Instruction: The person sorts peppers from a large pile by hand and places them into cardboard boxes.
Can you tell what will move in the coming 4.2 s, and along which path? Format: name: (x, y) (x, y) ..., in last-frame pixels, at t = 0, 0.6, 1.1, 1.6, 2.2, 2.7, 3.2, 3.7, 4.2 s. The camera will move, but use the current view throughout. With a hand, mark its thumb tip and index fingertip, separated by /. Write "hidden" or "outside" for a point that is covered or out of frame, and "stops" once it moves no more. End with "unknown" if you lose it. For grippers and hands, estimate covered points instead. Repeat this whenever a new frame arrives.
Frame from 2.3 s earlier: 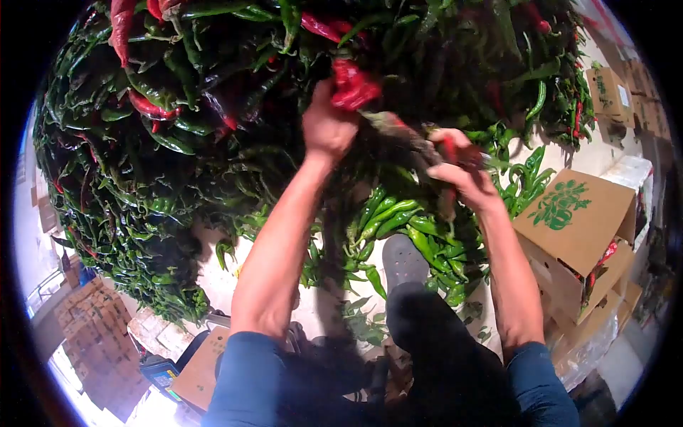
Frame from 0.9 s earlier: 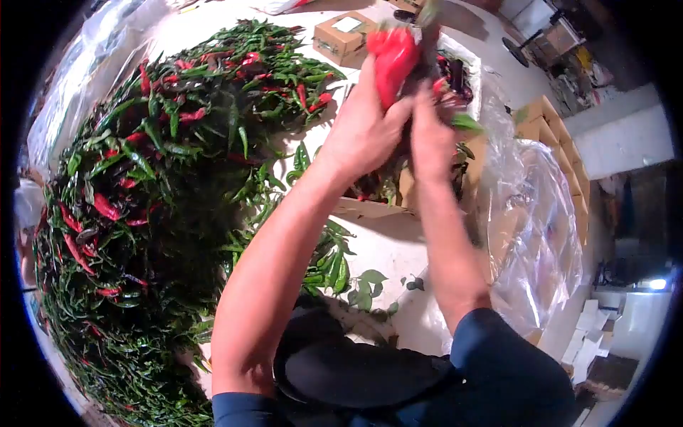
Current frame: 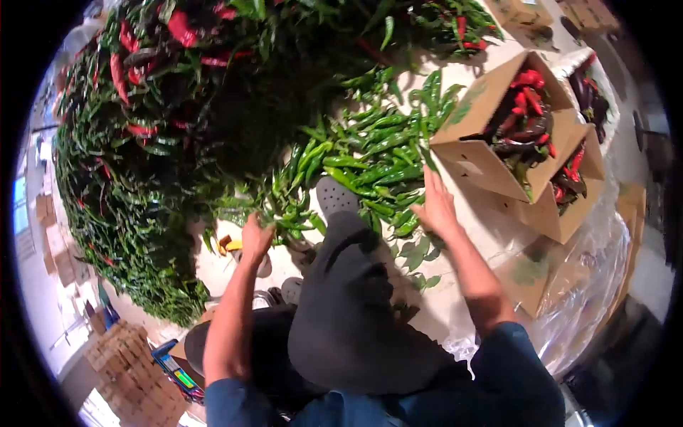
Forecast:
bunch of green peppers: (376, 162) (376, 162) (376, 162) (376, 162) (365, 166) (369, 172) (351, 144) (113, 263) (133, 404)
left hand: (273, 226)/(259, 216) (317, 219)/(318, 216) (312, 230)/(313, 228) (346, 206)/(329, 199) (374, 178)/(352, 168) (370, 180)/(363, 175) (329, 178)/(339, 171) (106, 325)/(112, 290) (150, 423)/(146, 405)
right hand: (419, 205)/(432, 167) (406, 199)/(407, 180) (541, 149)/(561, 132) (400, 175)/(377, 134) (372, 163)/(371, 131) (373, 186)/(371, 163) (351, 176)/(354, 158) (112, 332)/(106, 292) outside/(141, 421)

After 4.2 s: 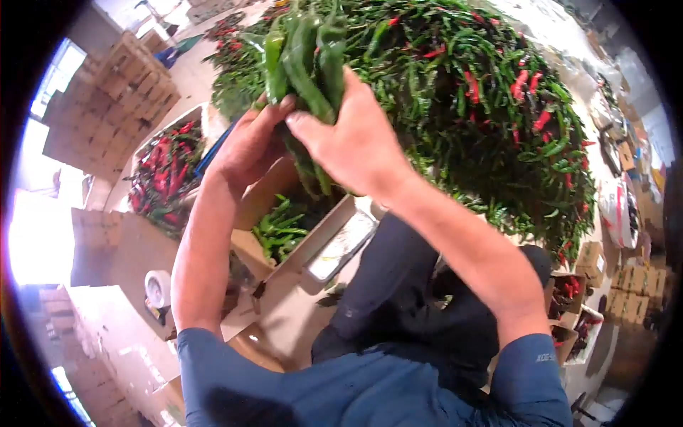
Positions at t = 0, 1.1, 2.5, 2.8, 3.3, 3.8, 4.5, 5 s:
bunch of green peppers: (305, 75) (292, 221) hidden hidden hidden hidden hidden hidden
bunch of green peppers: hidden hidden (474, 282) (474, 282) (474, 282) (483, 271) (485, 268) (486, 265)
left hand: (283, 103)/(299, 101) (296, 209)/(299, 182) (476, 256)/(478, 254) (477, 262)/(481, 257) (470, 275)/(475, 263) (473, 265)/(477, 256) (484, 270)/(485, 250) (489, 272)/(484, 252)
right hand: (304, 120)/(322, 86) (449, 188)/(447, 180) (499, 281)/(502, 282) (499, 266)/(498, 267) (477, 319)/(483, 311) (481, 283)/(492, 269) (500, 291)/(504, 289) (501, 265)/(515, 262)

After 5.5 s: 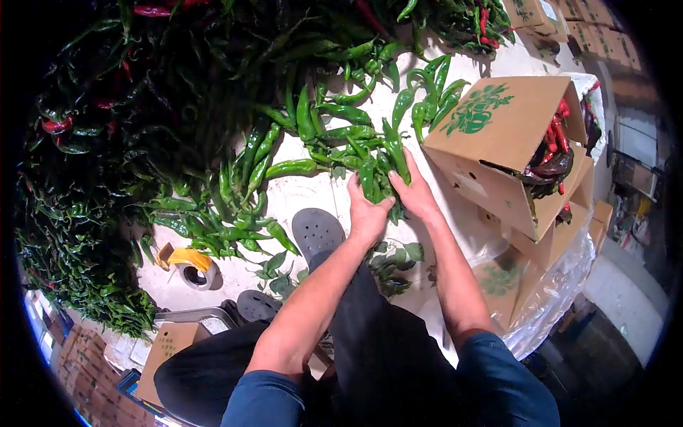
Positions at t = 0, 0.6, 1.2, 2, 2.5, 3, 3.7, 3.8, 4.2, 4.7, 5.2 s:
bunch of green peppers: (381, 169) (389, 193) hidden (194, 412) (195, 408) (195, 408) (195, 408) (195, 408) (195, 408) (195, 408) hidden
small green pepper: hidden hidden hidden hidden hidden hidden hidden hidden (213, 236) (539, 156) hidden
left hand: (391, 197)/(358, 172) (395, 215)/(371, 175) unknown
right hand: (391, 175)/(408, 147) (396, 192)/(405, 163) unknown

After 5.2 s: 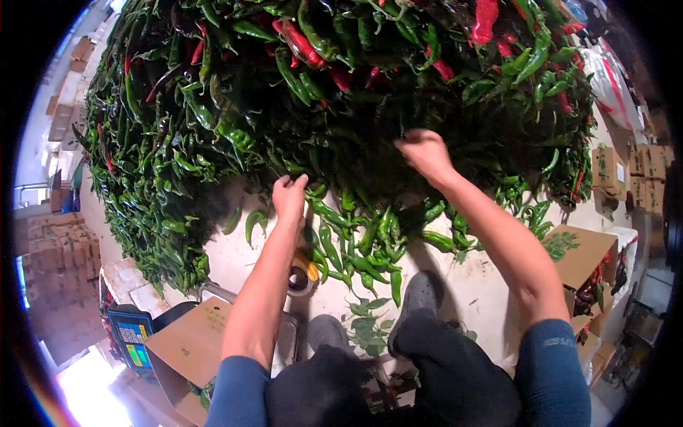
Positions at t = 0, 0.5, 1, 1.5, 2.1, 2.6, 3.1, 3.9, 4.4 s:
bunch of red and dark peppers: hidden hidden (381, 145) (437, 180) (610, 281) (591, 305) hidden hidden hidden
left hand: (305, 176)/(287, 177) (299, 203)/(297, 198) (294, 211)/(295, 208) (315, 218)/(315, 213) (326, 226)/(324, 219) (325, 228)/(324, 222) (312, 221)/(293, 207) (318, 210)/(302, 203) (372, 245)/(361, 236)
right hand: (398, 143)/(409, 138) (356, 112)/(361, 108) (373, 128)/(366, 123) (424, 174)/(423, 171) (615, 259)/(611, 256) (599, 296)/(596, 300) (529, 256)/(541, 236) (401, 160)/(406, 154) (452, 194)/(447, 204)

